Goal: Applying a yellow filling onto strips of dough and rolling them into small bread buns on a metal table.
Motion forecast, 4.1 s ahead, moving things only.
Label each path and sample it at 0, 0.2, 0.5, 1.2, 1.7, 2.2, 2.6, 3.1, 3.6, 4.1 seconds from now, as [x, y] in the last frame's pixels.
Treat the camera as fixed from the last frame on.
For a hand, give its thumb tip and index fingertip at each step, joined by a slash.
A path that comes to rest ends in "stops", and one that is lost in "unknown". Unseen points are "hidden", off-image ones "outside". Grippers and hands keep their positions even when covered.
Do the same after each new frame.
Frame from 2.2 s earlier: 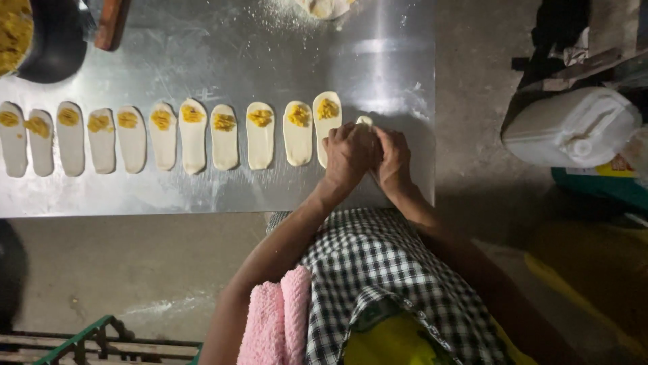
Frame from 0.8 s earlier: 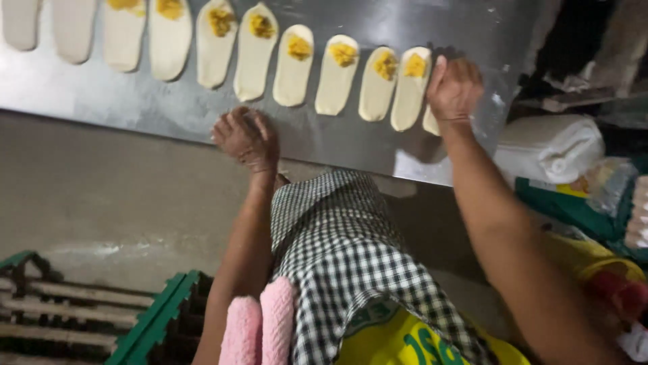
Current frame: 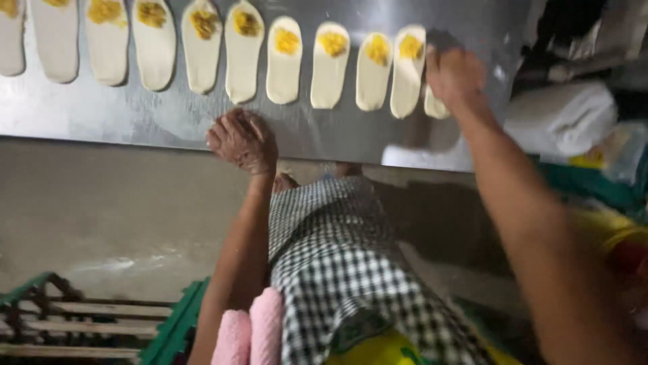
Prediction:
dough strip with yellow filling: [436, 102] [434, 100] [438, 94] [427, 105] [453, 52] [481, 113] [490, 106] [504, 95] [520, 81] [520, 81]
dough strip with yellow filling: [408, 72] [408, 72] [408, 72] [408, 72] [408, 72] [408, 72] [408, 72] [432, 90] [428, 79] [402, 71]
left hand: [250, 107]/[241, 108] [250, 106]/[238, 103] [249, 102]/[240, 101] [248, 101]/[238, 99] [244, 100]/[240, 100] [239, 102]/[233, 102] [329, 84]/[332, 72] [402, 45]/[405, 43] [384, 88]/[386, 80] [379, 61]/[368, 47]
right hand: [436, 44]/[442, 63] [438, 45]/[442, 59] [436, 48]/[446, 64] [417, 98]/[441, 76] [453, 7]/outside [467, 127]/[474, 115] [461, 69]/[461, 48] [428, 47]/[428, 42] [431, 82]/[422, 76] [392, 63]/[404, 57]

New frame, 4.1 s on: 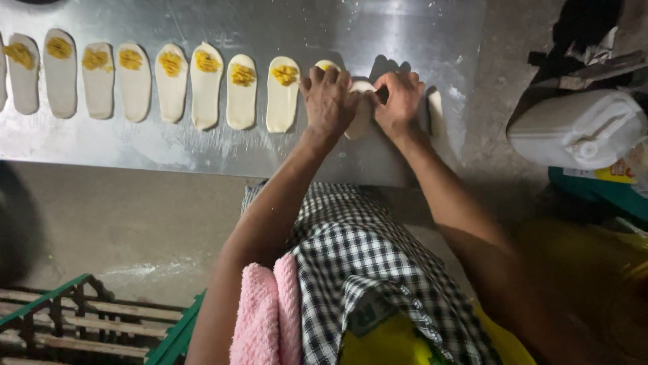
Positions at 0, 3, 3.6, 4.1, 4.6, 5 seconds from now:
dough strip with yellow filling: [360, 106] hidden [390, 100] [389, 71] [482, 52] [469, 52]
left hand: [356, 92]/[346, 80] [224, 74]/[223, 74] [226, 80]/[223, 81] [229, 84]/[224, 82] [227, 87]/[223, 86] [306, 61]/[309, 43]

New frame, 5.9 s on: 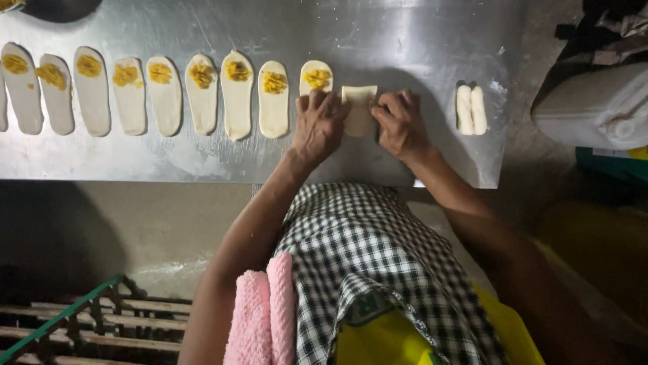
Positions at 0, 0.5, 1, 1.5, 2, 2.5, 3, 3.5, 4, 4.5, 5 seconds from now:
dough strip with yellow filling: [358, 109] [345, 118] [352, 103] [392, 99] [416, 83] [417, 67] [417, 68] [399, 128] [455, 114] [507, 102] [521, 96]
left hand: [340, 119]/[348, 106] [345, 101]/[337, 95] [342, 128]/[351, 111] [213, 127]/[210, 122] [230, 113]/[223, 112] [235, 110]/[226, 107] [237, 106]/[229, 105] [234, 118]/[228, 119] [235, 126]/[231, 125] [238, 129]/[235, 125] [375, 78]/[375, 66]
right hand: [382, 114]/[374, 109] [358, 102]/[368, 99] [380, 107]/[374, 104] [398, 31]/[406, 24] [425, 28]/[431, 39] [420, 16]/[426, 22] [420, 25]/[428, 36] [375, 153]/[403, 124] [407, 73]/[446, 35] [495, 113]/[513, 106] [408, 78]/[405, 73]

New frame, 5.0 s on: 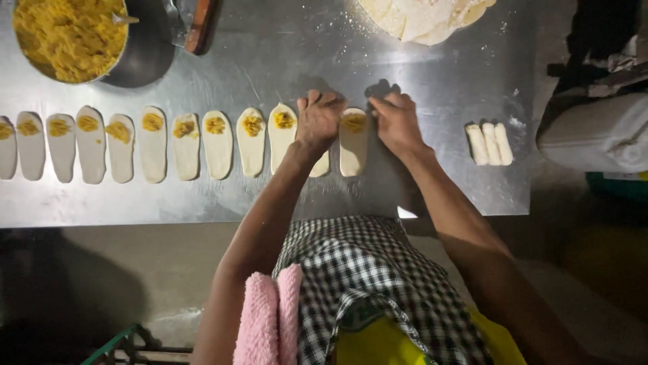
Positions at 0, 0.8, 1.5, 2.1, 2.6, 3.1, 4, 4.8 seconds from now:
dough strip with yellow filling: [353, 142] [350, 145] [346, 119] [356, 123] [356, 103] [351, 110] [343, 102] [329, 76]
left hand: [342, 114]/[343, 104] [335, 142]/[334, 134] [344, 145]/[344, 127] [207, 147]/[201, 149] [210, 138]/[204, 141] [212, 138]/[207, 142] [210, 134]/[203, 135] [210, 138]/[206, 141]
right hand: [374, 113]/[371, 109] [371, 137]/[372, 123] [360, 143]/[356, 137] [362, 69]/[368, 60] [360, 65]/[371, 76] [359, 58]/[368, 71] [359, 65]/[372, 79] [352, 57]/[382, 32]

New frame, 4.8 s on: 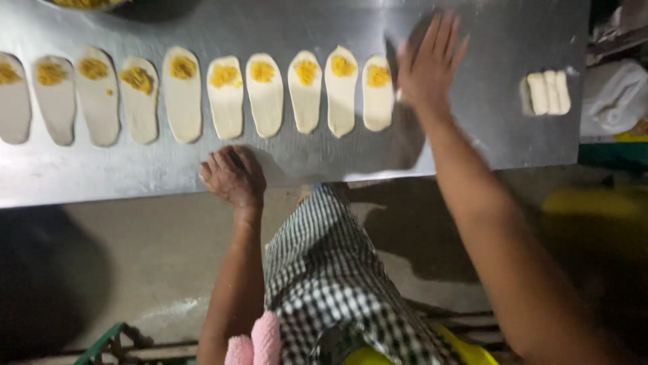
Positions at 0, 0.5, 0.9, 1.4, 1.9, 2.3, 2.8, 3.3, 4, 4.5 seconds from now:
dough strip with yellow filling: [402, 95] [458, 145] [527, 114] [540, 78] stops
dough strip with yellow filling: [378, 93] [378, 93] [378, 93] [378, 93] [377, 142] [369, 137] [361, 113] [377, 114] [387, 91] [395, 102]
left hand: [237, 147]/[232, 151] [242, 153]/[238, 158] [240, 156]/[237, 162] [366, 108]/[373, 100] [366, 129]/[371, 121] [361, 130]/[357, 115] [364, 133]/[359, 120] [272, 139]/[267, 134] [218, 130]/[210, 132] [230, 133]/[212, 131]
right hand: [400, 58]/[435, 30] [459, 152]/[469, 142] [519, 119]/[537, 118] [408, 106]/[403, 95] [397, 131]/[389, 123] [381, 128]/[385, 110] [368, 138]/[372, 117] [374, 65]/[380, 55] [384, 32]/[393, 57] [383, 51]/[397, 69]

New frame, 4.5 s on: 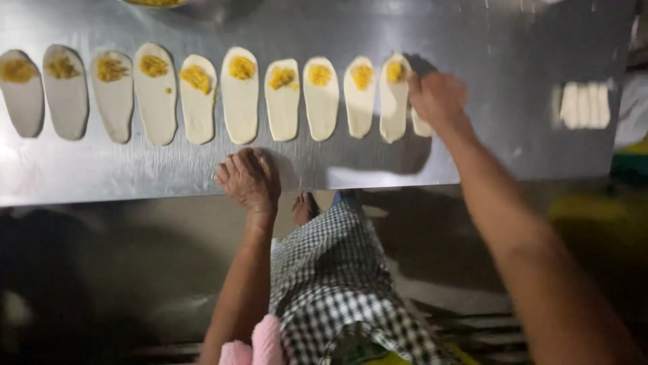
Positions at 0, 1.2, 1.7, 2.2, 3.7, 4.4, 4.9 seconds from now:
dough strip with yellow filling: [422, 122] [402, 152] [417, 104] [534, 144] [564, 121] stops
dough strip with yellow filling: [394, 98] [394, 98] [394, 98] [394, 98] [373, 136] [381, 112] [395, 121]
left hand: [260, 147]/[243, 145] [256, 142]/[245, 145] [257, 151]/[249, 153] [253, 153]/[247, 156] [361, 139]/[364, 132] [382, 124]/[375, 116] [325, 141]/[323, 134]
right hand: [412, 71]/[424, 88] [387, 155]/[412, 130] [414, 56]/[449, 28] [525, 152]/[533, 152] [396, 138]/[385, 132] [382, 133]/[389, 119] [400, 71]/[403, 59]

